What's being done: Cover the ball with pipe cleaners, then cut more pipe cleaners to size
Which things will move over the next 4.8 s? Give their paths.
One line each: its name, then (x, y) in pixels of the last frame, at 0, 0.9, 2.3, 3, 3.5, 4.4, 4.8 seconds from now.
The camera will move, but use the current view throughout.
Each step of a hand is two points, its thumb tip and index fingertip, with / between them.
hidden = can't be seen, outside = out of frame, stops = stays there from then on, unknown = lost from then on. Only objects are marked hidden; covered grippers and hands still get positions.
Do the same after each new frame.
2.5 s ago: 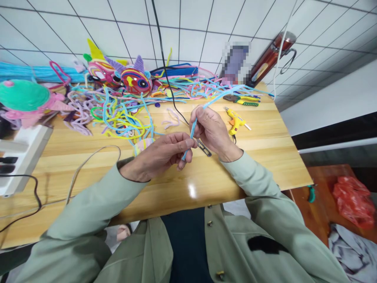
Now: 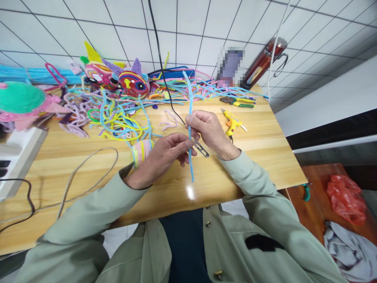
light blue pipe cleaner: (190, 126) (174, 134) (185, 140) (230, 84) hidden hidden hidden
left hand: (202, 142)/(192, 150) (179, 122)/(169, 130) (162, 109)/(156, 121) (176, 118)/(173, 131) (189, 139)/(185, 151) (64, 75)/(77, 111) (104, 81)/(110, 92)
right hand: (185, 114)/(188, 128) (173, 140)/(185, 151) (178, 138)/(189, 145) (241, 85)/(239, 89) (231, 92)/(228, 88) (137, 106)/(142, 112) (140, 62)/(146, 78)

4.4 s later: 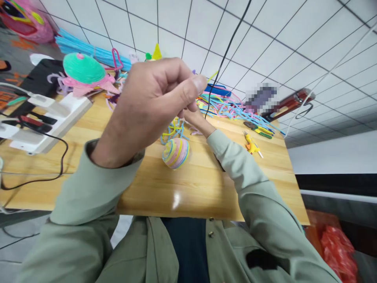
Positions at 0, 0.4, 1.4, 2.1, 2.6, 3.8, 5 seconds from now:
light blue pipe cleaner: hidden (205, 92) (243, 118) (234, 126) (233, 128) (231, 128) (237, 135)
red pipe-cleaner toy with purple ears: (183, 89) (183, 89) (183, 89) (183, 85) (181, 83) (177, 82) (205, 90)
left hand: (204, 80)/(194, 107) (182, 83)/(181, 91) (169, 105)/(169, 102) (191, 99)/(182, 73) (193, 93)/(178, 74) (186, 95)/(179, 71) (239, 141)/(233, 139)
right hand: (177, 106)/(179, 113) (213, 77)/(206, 89) (270, 96)/(252, 113) (257, 107)/(242, 120) (253, 107)/(240, 122) (249, 109)/(237, 123) (294, 105)/(256, 117)

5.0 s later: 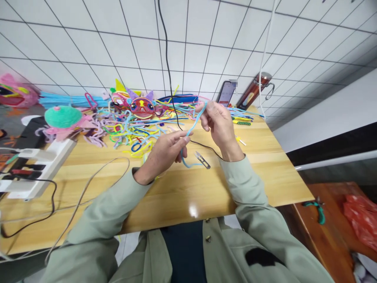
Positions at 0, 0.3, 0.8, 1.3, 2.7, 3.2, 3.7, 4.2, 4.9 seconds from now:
light blue pipe cleaner: (188, 134) (189, 141) (195, 144) (192, 141) (191, 152) (188, 147) (190, 134) (193, 132) (194, 129)
left hand: (192, 138)/(194, 138) (196, 142)/(200, 143) (200, 147)/(204, 148) (197, 142)/(201, 145) (190, 136)/(199, 148) (188, 134)/(200, 147) (197, 142)/(198, 151) (195, 142)/(203, 146) (203, 149)/(208, 157)
right hand: (210, 98)/(199, 114) (204, 107)/(199, 114) (196, 106)/(195, 107) (202, 96)/(188, 109) (187, 113)/(185, 130) (192, 106)/(189, 124) (187, 116)/(186, 131) (189, 113)/(189, 128) (191, 111)/(191, 126)

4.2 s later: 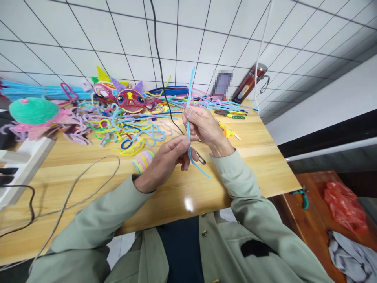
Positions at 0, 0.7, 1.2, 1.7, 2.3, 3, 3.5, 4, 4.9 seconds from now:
light blue pipe cleaner: (188, 127) (190, 124) (194, 124) (197, 121) (188, 136) (204, 128) (200, 127) (198, 130) (201, 126)
left hand: (190, 138)/(199, 142) (200, 146)/(205, 154) (205, 154)/(205, 164) (202, 149)/(207, 159) (190, 135)/(197, 146) (206, 157)/(208, 161) (208, 161)/(209, 166) (211, 167)/(213, 172) (215, 171)/(214, 174)
right hand: (184, 107)/(184, 123) (186, 104)/(186, 121) (188, 97)/(189, 115) (192, 92)/(194, 110) (185, 108)/(184, 124) (205, 83)/(203, 104) (198, 88)/(195, 107) (192, 92)/(191, 110) (199, 87)/(197, 106)

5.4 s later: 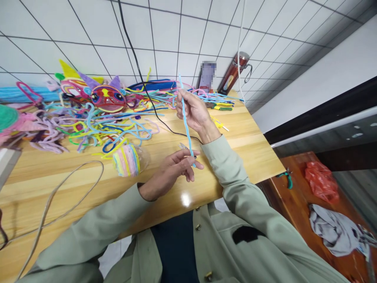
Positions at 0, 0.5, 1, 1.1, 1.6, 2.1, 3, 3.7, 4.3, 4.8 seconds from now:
light blue pipe cleaner: (186, 122) (184, 120) (205, 96) hidden hidden hidden hidden hidden hidden hidden
light blue pipe cleaner: hidden hidden hidden hidden hidden hidden hidden hidden (137, 127) (128, 121)
yellow hot glue gun: (219, 125) (219, 125) (219, 125) (219, 125) (219, 125) (219, 125) (246, 117) (243, 120) (248, 123) (248, 123)
left hand: (196, 157)/(200, 157) (185, 160)/(192, 165) (196, 184)/(193, 195) (197, 184)/(195, 194) (188, 184)/(198, 186) (189, 184)/(198, 187) (189, 183)/(197, 186) (191, 186)/(200, 188) (192, 187)/(202, 188) (195, 193)/(204, 192)
right hand: (180, 76)/(181, 99) (190, 95)/(190, 105) (221, 86)/(216, 87) (217, 84)/(213, 87) (162, 113)/(159, 116) (224, 126)/(225, 129) (244, 122)/(243, 128) (241, 128)/(240, 126) (184, 127)/(184, 127) (136, 115)/(142, 120)

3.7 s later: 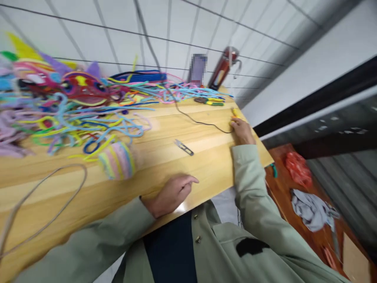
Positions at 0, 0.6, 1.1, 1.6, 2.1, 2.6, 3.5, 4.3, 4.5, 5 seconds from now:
light blue pipe cleaner: hidden (124, 123) (113, 115) (126, 118) (126, 107) (143, 111) (166, 87) (138, 95) (138, 101) (199, 75)
left hand: (190, 183)/(199, 185) (191, 185)/(201, 184) (194, 191)/(203, 188) (160, 162)/(174, 148) (115, 109)/(117, 118) (114, 114)/(117, 119) (95, 99)/(95, 100) (136, 115)/(138, 112) (133, 112)/(134, 120) (114, 105)/(112, 112)
right hand: (233, 123)/(231, 121) (179, 122)/(178, 122) (123, 109)/(131, 115) (130, 106)/(140, 114) (129, 101)/(134, 110) (149, 102)/(150, 109) (174, 63)/(177, 77) (130, 69)/(143, 87) (126, 72)/(137, 90) (204, 53)/(202, 69)

